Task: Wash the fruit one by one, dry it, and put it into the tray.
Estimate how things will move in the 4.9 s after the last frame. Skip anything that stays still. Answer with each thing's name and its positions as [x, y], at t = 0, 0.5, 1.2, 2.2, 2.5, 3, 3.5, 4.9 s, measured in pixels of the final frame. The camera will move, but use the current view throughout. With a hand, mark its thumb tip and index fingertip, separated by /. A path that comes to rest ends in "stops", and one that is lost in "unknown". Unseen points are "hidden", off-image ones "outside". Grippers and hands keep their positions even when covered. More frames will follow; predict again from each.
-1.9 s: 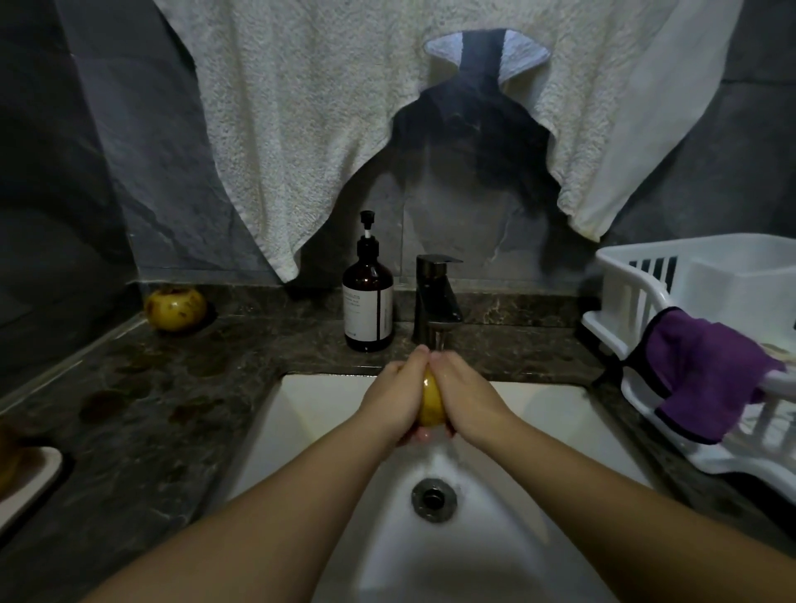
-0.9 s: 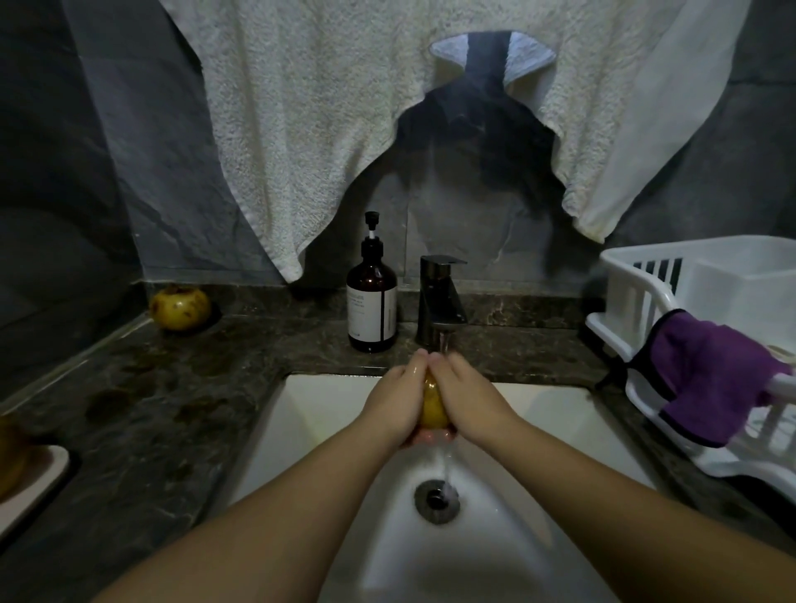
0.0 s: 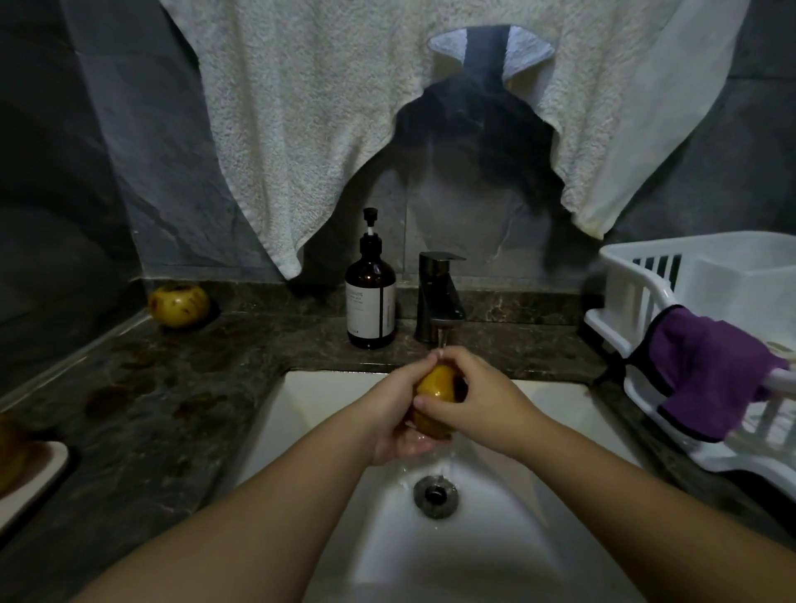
brownish-yellow pomegranate: [437, 398] [437, 387] [439, 391] [437, 385] [443, 383] [441, 390] [445, 387] [447, 383]
left hand: [441, 354]/[447, 392] [428, 359]/[439, 380] [432, 362]/[446, 372] [431, 355]/[445, 372] [434, 342]/[439, 349] [427, 346]/[439, 366] [429, 343]/[443, 363] [438, 333]/[443, 357]
right hand: [413, 401]/[428, 350] [427, 393]/[443, 360] [422, 403]/[434, 363] [420, 412]/[437, 351] [440, 350]/[445, 347] [437, 354]/[437, 358] [440, 355]/[435, 345] [453, 338]/[437, 379]

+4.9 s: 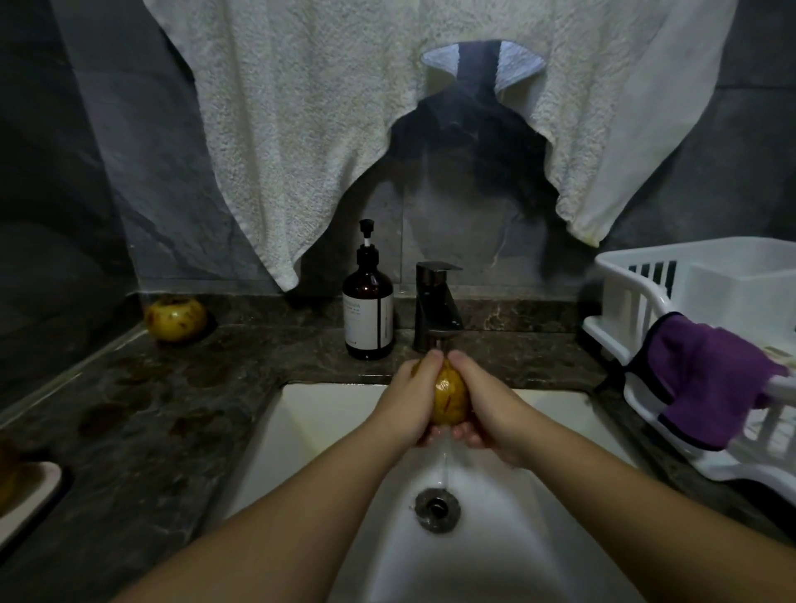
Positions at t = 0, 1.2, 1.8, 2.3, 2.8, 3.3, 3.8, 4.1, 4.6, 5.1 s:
brownish-yellow pomegranate: [446, 394] [432, 405] [432, 402] [435, 398] [440, 398] [437, 396] [432, 396] [435, 436] [459, 442] [458, 417]
left hand: [436, 343]/[442, 367] [424, 351]/[424, 373] [422, 346]/[433, 387] [424, 358]/[448, 396] [435, 362]/[440, 391] [435, 368]/[427, 396] [434, 370]/[418, 393] [437, 404]/[427, 430] [409, 398]/[388, 397] [406, 413]/[402, 407]
right hand: [451, 348]/[436, 389] [432, 354]/[423, 372] [429, 353]/[422, 362] [420, 389]/[442, 348] [439, 364]/[442, 367] [468, 302]/[464, 278] [450, 306]/[436, 279] [428, 463]/[425, 382] [435, 475]/[443, 392] [430, 437]/[448, 368]

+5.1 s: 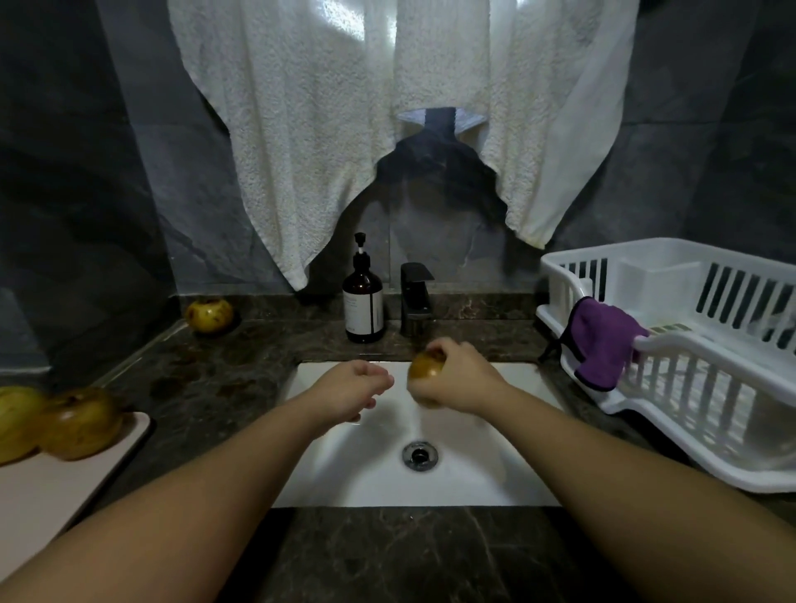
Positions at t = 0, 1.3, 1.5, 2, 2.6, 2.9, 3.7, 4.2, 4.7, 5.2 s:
brownish-yellow pomegranate: [429, 377] [423, 356] [431, 370] [461, 360] [483, 341] [440, 373] [413, 367] [423, 357] [418, 360] [417, 369]
purple cloth with black trim: [602, 341] [602, 341] [602, 341] [602, 341] [552, 303] [455, 357] [434, 357] [447, 358] stops
left hand: [391, 374]/[389, 372] [442, 393]/[408, 340] [457, 398]/[420, 346] [489, 377]/[448, 334] [492, 338]/[471, 327] [436, 338]/[451, 347] [422, 338]/[430, 354] [407, 329]/[416, 344] [410, 328]/[423, 346] [425, 334]/[434, 355]
right hand: [408, 390]/[423, 343] [418, 367]/[430, 324] [427, 378]/[435, 350] [539, 321]/[517, 303] [545, 290]/[539, 275] [444, 333]/[443, 335] [422, 359]/[428, 328] [438, 346]/[442, 321] [434, 352]/[438, 326] [433, 355]/[437, 329]

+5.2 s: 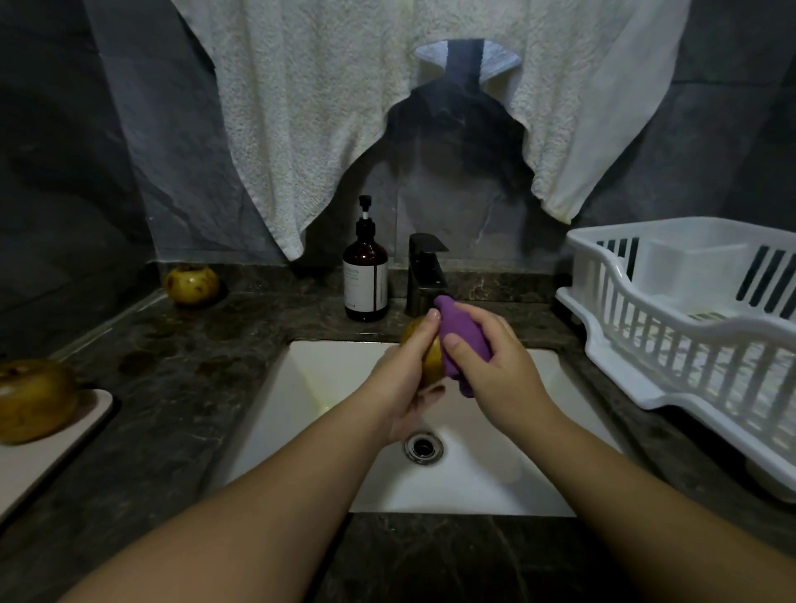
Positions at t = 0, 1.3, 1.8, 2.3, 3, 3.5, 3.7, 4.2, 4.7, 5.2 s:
brownish-yellow pomegranate: [427, 352] [429, 361] [429, 341] [431, 341] [429, 336] [415, 327] stops
purple cloth with black trim: [460, 339] [464, 339] [465, 340] [465, 336] [474, 340] [459, 347] [458, 349] [459, 350] [474, 359] [468, 359]
left hand: [439, 311]/[446, 337] [420, 314]/[445, 342] [424, 309]/[444, 337] [431, 317]/[449, 335] [424, 306]/[435, 325] [397, 299]/[436, 328] [396, 299]/[432, 327] [400, 304]/[434, 332] [403, 302]/[420, 328] [408, 304]/[429, 328]
right hand: [448, 336]/[453, 306] [448, 338]/[452, 310] [447, 334]/[455, 306] [448, 338]/[457, 305] [456, 331]/[459, 303] [436, 365]/[438, 319] [436, 366]/[435, 322] [436, 368]/[434, 323] [451, 362]/[449, 333] [439, 370]/[435, 331]

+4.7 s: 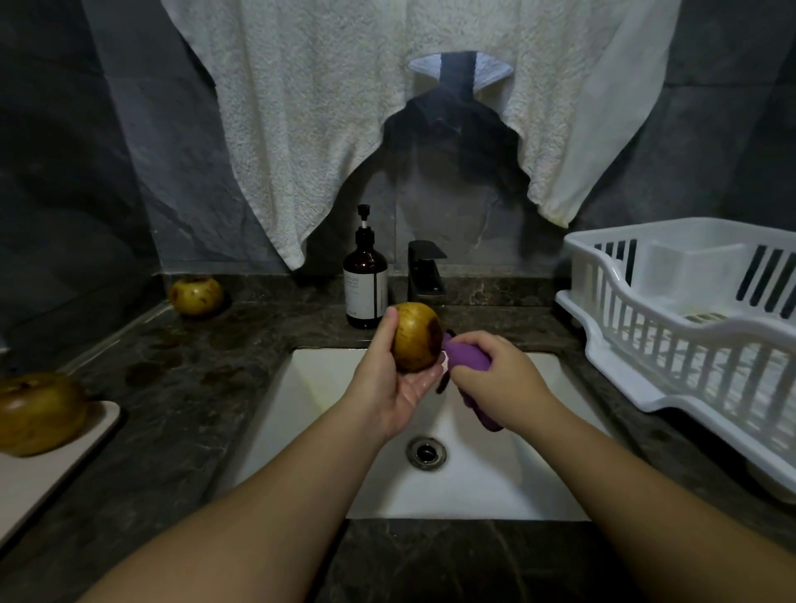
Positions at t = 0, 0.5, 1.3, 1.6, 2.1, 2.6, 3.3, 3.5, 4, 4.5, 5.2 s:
brownish-yellow pomegranate: [415, 336] [418, 338] [435, 358] [433, 359] [474, 350] [599, 307] [557, 300] [495, 290] [172, 354] outside outside
purple cloth with black trim: [468, 367] [458, 367] [465, 359] [463, 365] [517, 321] [655, 282] [640, 316] stops
left hand: [402, 309]/[420, 334] [407, 311]/[429, 334] [465, 391]/[431, 323] [470, 391]/[431, 326] [503, 379]/[465, 317] [639, 330]/[579, 273] [600, 324]/[536, 264] [545, 335]/[481, 262] [119, 362]/[129, 351] outside outside
right hand: [451, 367]/[448, 339] [439, 375]/[435, 337] [458, 373]/[432, 338] [458, 377]/[429, 344] [518, 310]/[507, 295] [646, 272]/[642, 248] [573, 269]/[575, 248] [475, 296]/[489, 288] [106, 346]/[189, 315] outside outside

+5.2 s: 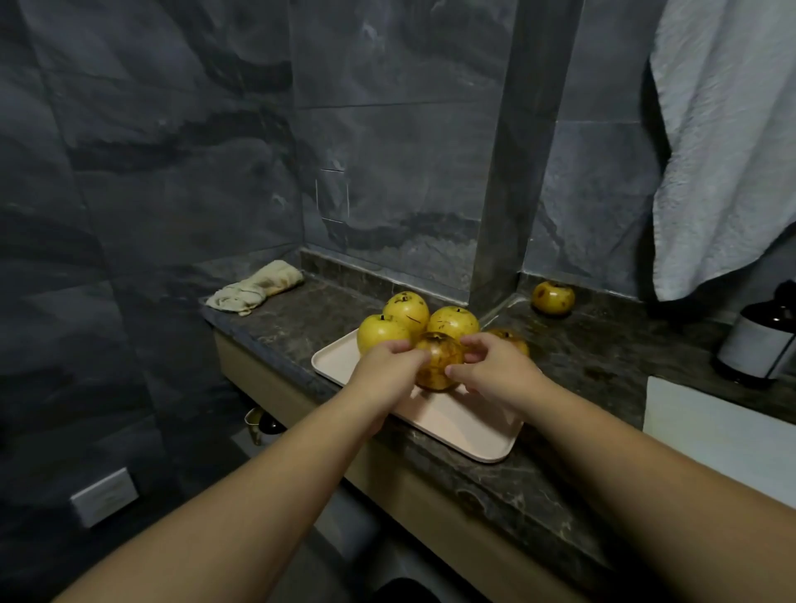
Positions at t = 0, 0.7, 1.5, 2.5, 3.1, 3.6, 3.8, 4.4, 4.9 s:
yellow pomegranate with dark spots: [553, 298] [553, 298] [589, 295] outside outside outside outside outside outside
left hand: [432, 352]/[414, 344] [552, 313]/[546, 276] [588, 296]/[574, 282] outside outside outside outside outside outside
right hand: [440, 371]/[457, 338] [575, 305]/[583, 284] [578, 309]/[595, 283] outside outside outside outside outside outside

